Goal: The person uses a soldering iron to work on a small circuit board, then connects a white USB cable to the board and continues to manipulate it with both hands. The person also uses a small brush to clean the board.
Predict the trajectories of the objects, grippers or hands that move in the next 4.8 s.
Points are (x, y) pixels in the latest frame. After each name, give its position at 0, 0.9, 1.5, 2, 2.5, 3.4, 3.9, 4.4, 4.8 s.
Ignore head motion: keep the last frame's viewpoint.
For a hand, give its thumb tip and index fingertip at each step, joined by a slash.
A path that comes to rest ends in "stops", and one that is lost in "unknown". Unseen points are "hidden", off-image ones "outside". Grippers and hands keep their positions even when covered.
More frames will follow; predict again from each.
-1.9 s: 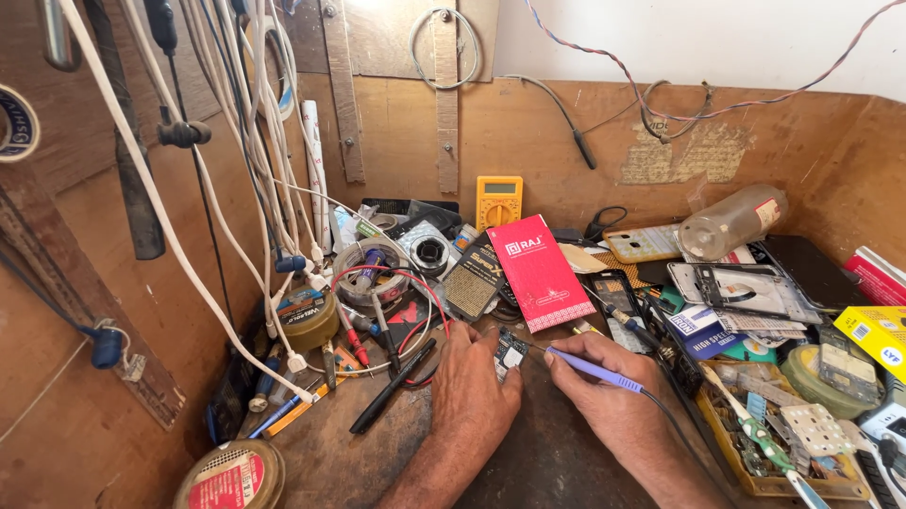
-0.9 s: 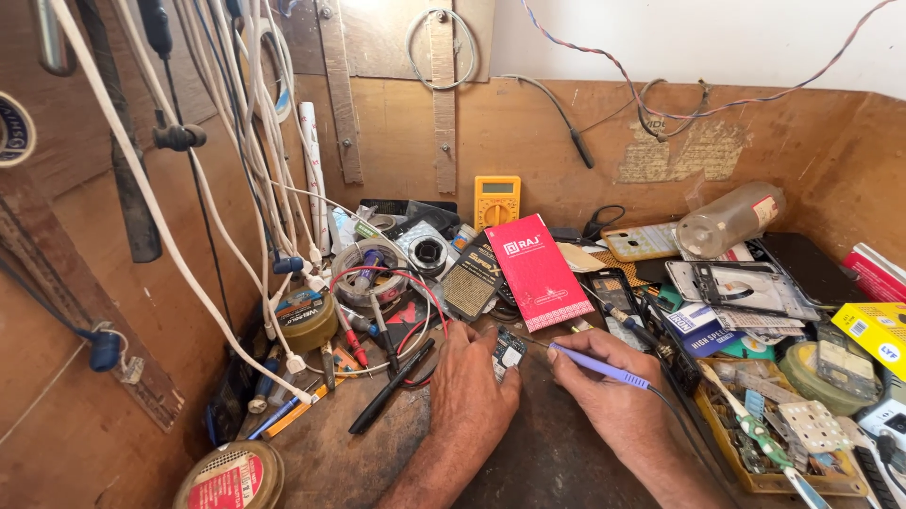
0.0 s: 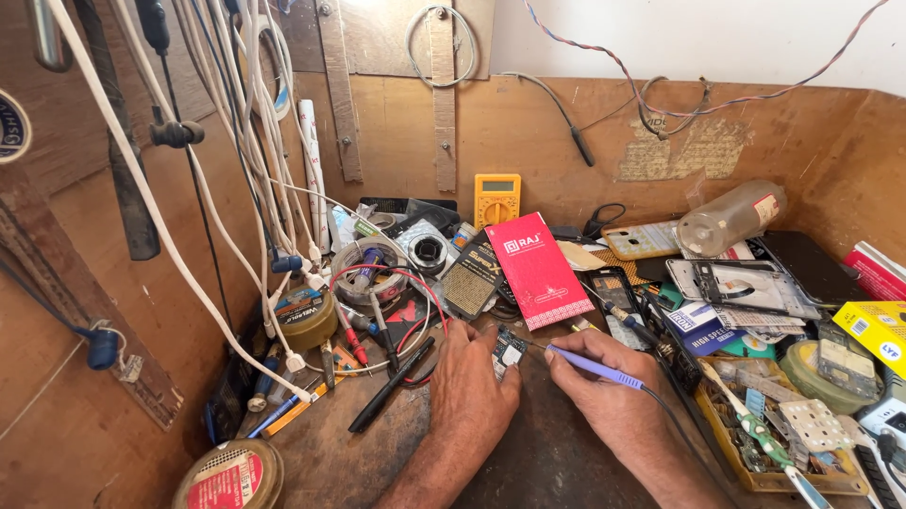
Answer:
small blue circuit board: (507, 353) (508, 353) (507, 354) (507, 354) (507, 354) (507, 355) (503, 354) (498, 373) (513, 368)
purple soldering iron: (585, 363) (590, 362) (583, 363) (584, 364) (585, 364) (608, 356) (625, 356) (635, 357) (640, 356)
left hand: (513, 375)/(488, 331) (512, 375)/(489, 330) (513, 374)/(488, 330) (513, 374)/(490, 332) (513, 375)/(490, 330) (513, 378)/(489, 335) (518, 373)/(486, 321) (512, 353)/(500, 331) (502, 342)/(492, 338)
right hand: (549, 361)/(553, 349) (552, 358)/(555, 344) (550, 362)/(553, 351) (550, 362)/(553, 351) (548, 359)/(552, 348) (569, 349)/(568, 339) (587, 339)/(587, 326) (597, 337)/(596, 324) (607, 334)/(604, 325)

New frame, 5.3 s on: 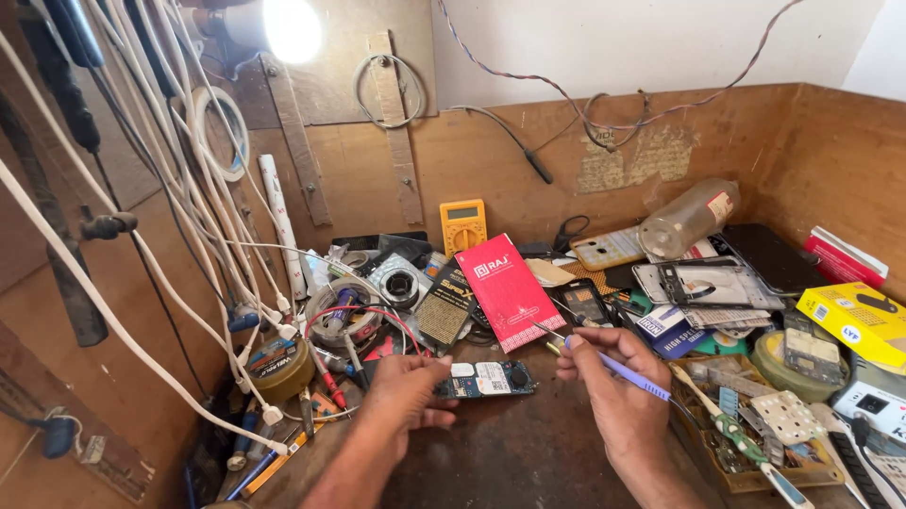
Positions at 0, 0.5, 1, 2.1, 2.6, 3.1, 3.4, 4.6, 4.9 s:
small blue circuit board: (484, 379) (491, 346) (494, 359) (499, 361) (501, 362) (501, 362) (500, 366) (486, 363) (496, 363)
purple soldering iron: (609, 363) (604, 364) (565, 386) (537, 401) (536, 405) (542, 401) (579, 383) outside outside
left hand: (451, 362)/(451, 373) (461, 350)/(460, 354) (449, 372)/(454, 353) (452, 376)/(458, 355) (453, 377)/(460, 355) (451, 380)/(455, 360) (451, 379)/(456, 360) (477, 365)/(467, 332) (493, 372)/(488, 337)
right hand: (578, 341)/(575, 334) (571, 345)/(572, 334) (532, 381)/(526, 370) (503, 395)/(503, 380) (501, 399)/(500, 380) (507, 395)/(508, 383) (541, 367)/(545, 360) outside outside

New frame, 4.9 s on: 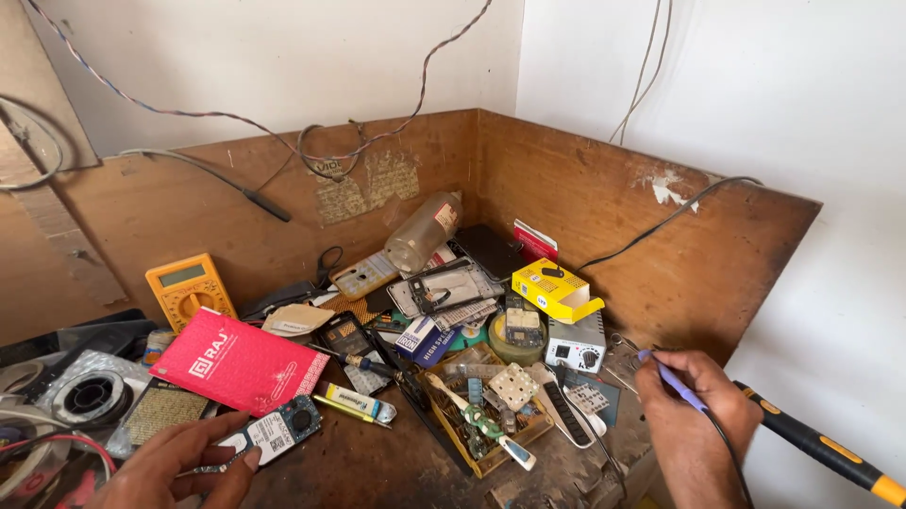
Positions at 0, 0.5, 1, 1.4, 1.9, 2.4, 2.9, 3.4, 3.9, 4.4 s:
small blue circuit board: (265, 437) (268, 438) (212, 466) (170, 507) outside outside outside outside outside outside
purple soldering iron: (671, 379) (641, 358) hidden hidden hidden hidden hidden hidden hidden hidden
left hand: (250, 456)/(239, 416) (260, 469)/(255, 432) (229, 470)/(202, 422) outside unknown
right hand: (647, 360)/(657, 353) (611, 342)/(619, 373) (568, 348)/(562, 371) (329, 408)/(322, 425) unknown

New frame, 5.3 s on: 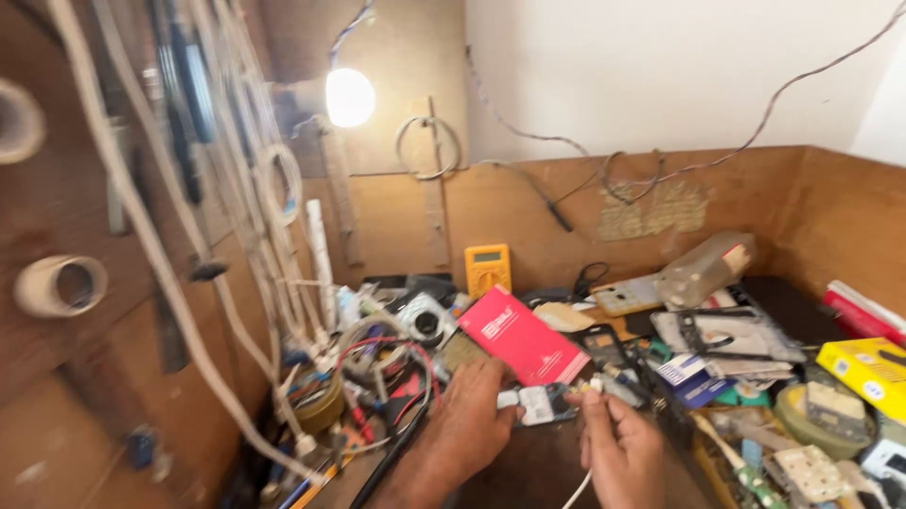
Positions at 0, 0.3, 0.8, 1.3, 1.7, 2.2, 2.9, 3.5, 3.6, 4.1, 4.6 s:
small blue circuit board: (532, 406) (538, 409) (509, 372) (519, 362) (515, 361) (494, 348) (485, 350) (470, 345) stops
white USB cable: (583, 481) (591, 449) (570, 383) (565, 378) (561, 436) (559, 456) (556, 462) (555, 472) (555, 471) (551, 472) (548, 477)
left hand: (519, 408)/(506, 376) (533, 415)/(520, 393) (506, 368)/(506, 368) (523, 398)/(519, 390) (527, 404)/(521, 394) (515, 387)/(509, 377) (507, 382)/(500, 370) (497, 361)/(489, 358) stops
right hand: (590, 394)/(567, 402) (610, 384)/(581, 389) (542, 367)/(541, 389) (530, 358)/(530, 374) (544, 344)/(529, 366) (531, 361)/(524, 379) (538, 357)/(525, 370) (518, 375)/(521, 368) stops

